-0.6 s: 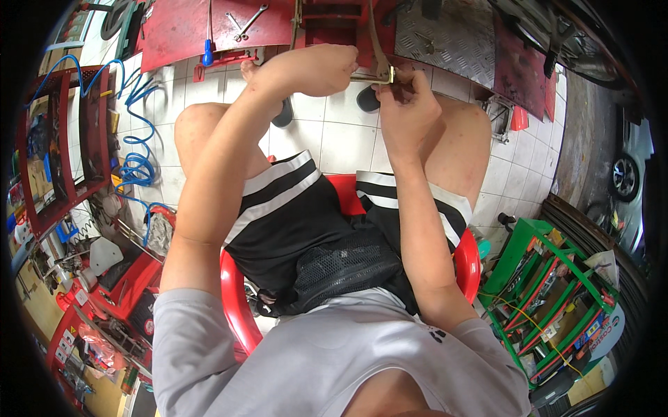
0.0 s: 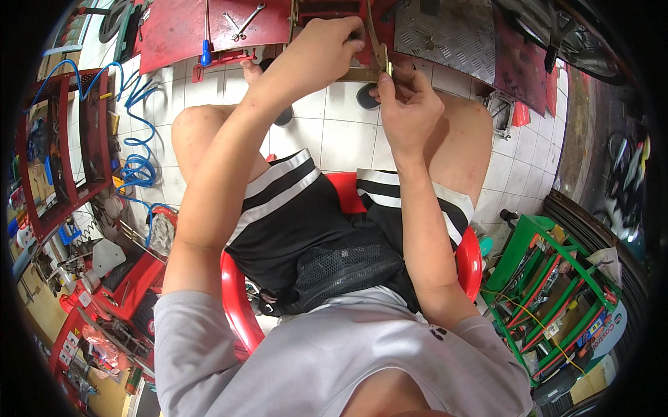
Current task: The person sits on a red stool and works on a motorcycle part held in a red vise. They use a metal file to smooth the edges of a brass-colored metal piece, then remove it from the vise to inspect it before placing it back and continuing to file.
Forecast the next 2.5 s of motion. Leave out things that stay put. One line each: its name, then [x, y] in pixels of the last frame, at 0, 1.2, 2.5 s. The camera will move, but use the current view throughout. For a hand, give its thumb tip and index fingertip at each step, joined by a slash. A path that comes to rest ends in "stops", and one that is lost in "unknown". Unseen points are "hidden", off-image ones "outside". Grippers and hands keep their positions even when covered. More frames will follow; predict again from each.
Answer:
left hand: [353, 47]/[356, 41] [375, 69]/[375, 58] [375, 68]/[377, 51]

